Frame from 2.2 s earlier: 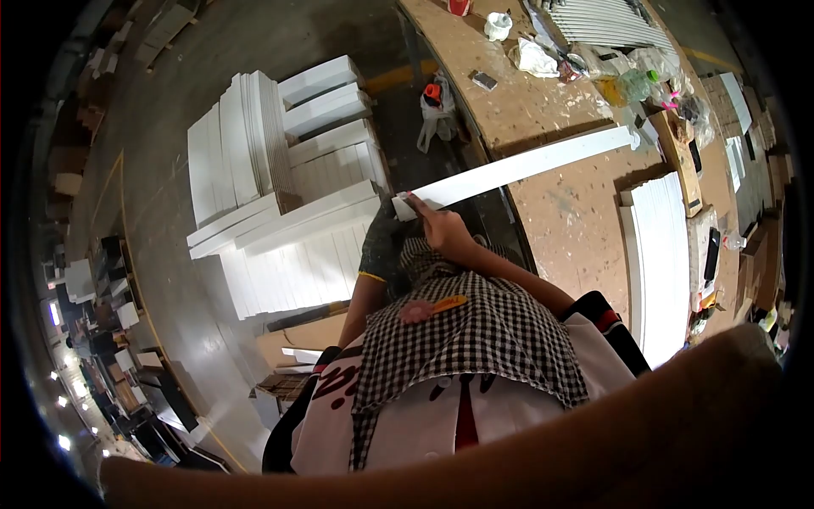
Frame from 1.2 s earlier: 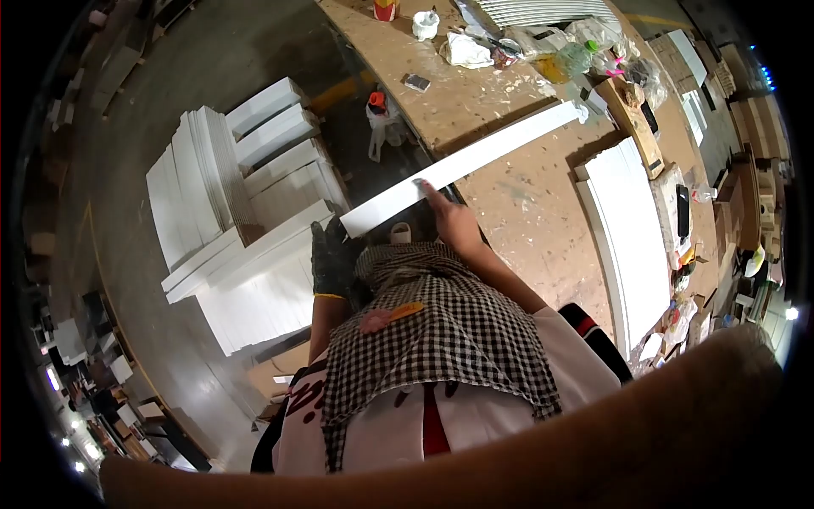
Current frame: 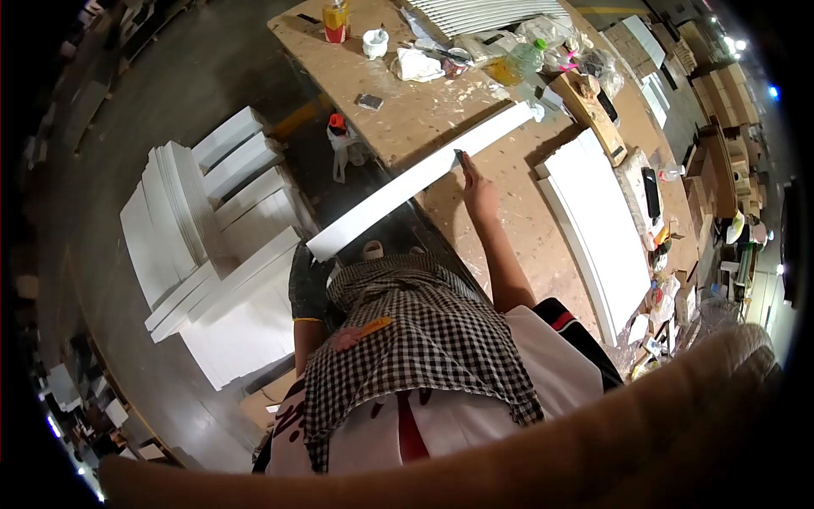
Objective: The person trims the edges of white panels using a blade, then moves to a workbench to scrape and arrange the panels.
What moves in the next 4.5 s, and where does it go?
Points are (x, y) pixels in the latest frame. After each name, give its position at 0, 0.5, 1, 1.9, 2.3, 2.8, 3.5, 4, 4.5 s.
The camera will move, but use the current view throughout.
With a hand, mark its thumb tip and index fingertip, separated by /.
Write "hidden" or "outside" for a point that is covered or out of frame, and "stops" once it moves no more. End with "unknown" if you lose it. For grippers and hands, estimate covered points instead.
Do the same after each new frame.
long narrow white panel: (426, 173) (425, 174) (430, 170) (439, 167) (438, 166) (441, 164) (436, 167) (435, 166) hidden
small scraping blade: (458, 153) (453, 161) (449, 160) (479, 144) (521, 119) (520, 121) (534, 109) (529, 119) (521, 111)
left hand: (321, 255)/(310, 238) (335, 252)/(306, 231) (337, 255)/(310, 231) (340, 258)/(318, 227) stops
right hand: (459, 181)/(455, 156) (460, 183)/(457, 162) (461, 174)/(457, 153) (487, 162)/(487, 143) (523, 134)/(524, 120) (521, 134)/(522, 121) (537, 126)/(536, 109) (534, 137)/(531, 122) (525, 125)/(526, 110)

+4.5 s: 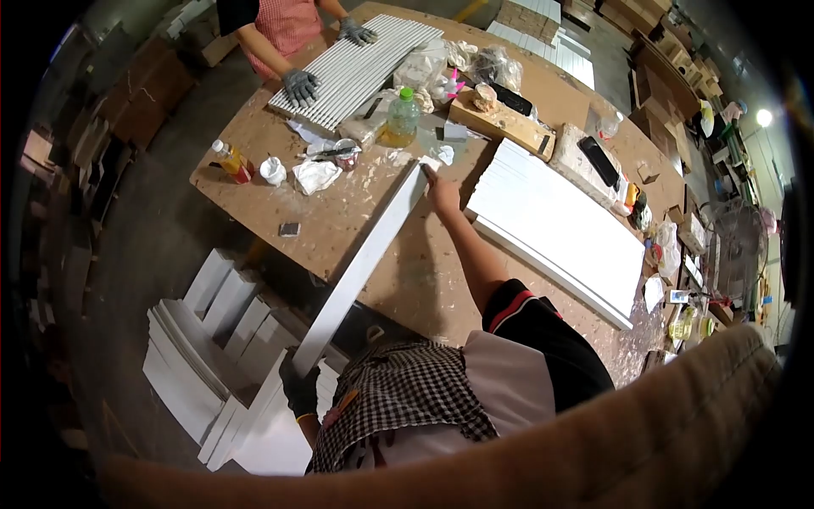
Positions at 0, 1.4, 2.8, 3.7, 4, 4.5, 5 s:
long narrow white panel: hidden hidden (365, 260) (358, 270) (357, 273) stops
small scraping blade: (424, 167) (426, 179) (430, 170) (390, 222) (397, 219) (369, 255) (316, 334)
right hand: (433, 178)/(428, 163) (434, 192)/(428, 180) (440, 190)/(431, 170) (413, 233)/(399, 214) (414, 232)/(402, 215) (395, 266)/(376, 248) (350, 332)/(329, 320)

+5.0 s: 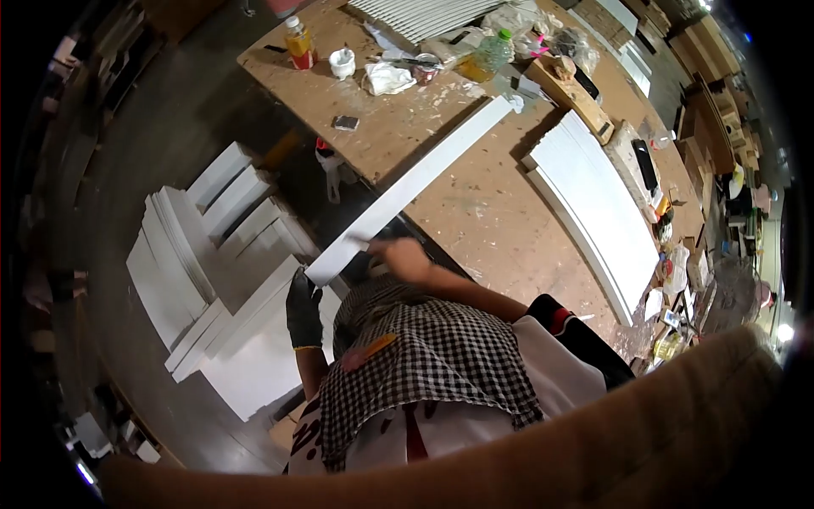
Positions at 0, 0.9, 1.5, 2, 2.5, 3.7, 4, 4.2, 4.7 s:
small scraping blade: (352, 238) (352, 241) (324, 273) (311, 276) (351, 238) (391, 205) (400, 195) stops
left hand: (301, 281)/(302, 267) (318, 289)/(286, 267) (330, 287)/(306, 260) (328, 289)/(307, 264) (322, 299)/(300, 268) (323, 289)/(310, 262) stops
right hand: (390, 244)/(370, 226) (376, 253)/(357, 232) (363, 275)/(332, 259) (343, 278)/(317, 266) (370, 260)/(350, 241) (413, 216)/(404, 197) (420, 208)/(412, 190) stops

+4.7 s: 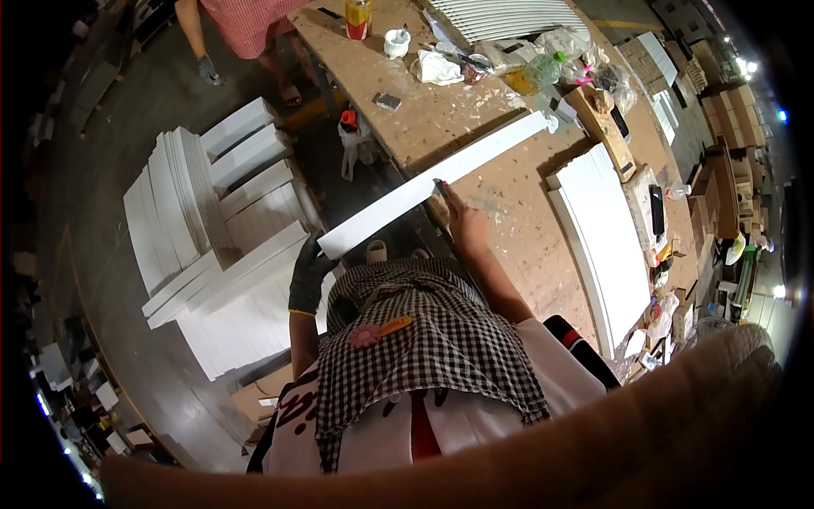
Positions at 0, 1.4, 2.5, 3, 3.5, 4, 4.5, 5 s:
small scraping blade: (436, 182) (463, 169) (467, 164) (464, 161) (486, 156) (493, 151) (500, 148) (501, 146)
left hand: (334, 257)/(324, 231) (344, 258)/(323, 227) (343, 258)/(323, 228) (343, 257)/(324, 228) (344, 257)/(323, 227) (336, 248)/(323, 228) (331, 238)/(328, 229) (331, 239)/(328, 231)
right hand: (450, 202)/(447, 183) (474, 186)/(472, 168) (475, 186)/(471, 169) (470, 181)/(468, 164) (487, 175)/(485, 156) (503, 166)/(500, 147) (507, 164)/(506, 148) (509, 165)/(507, 147)

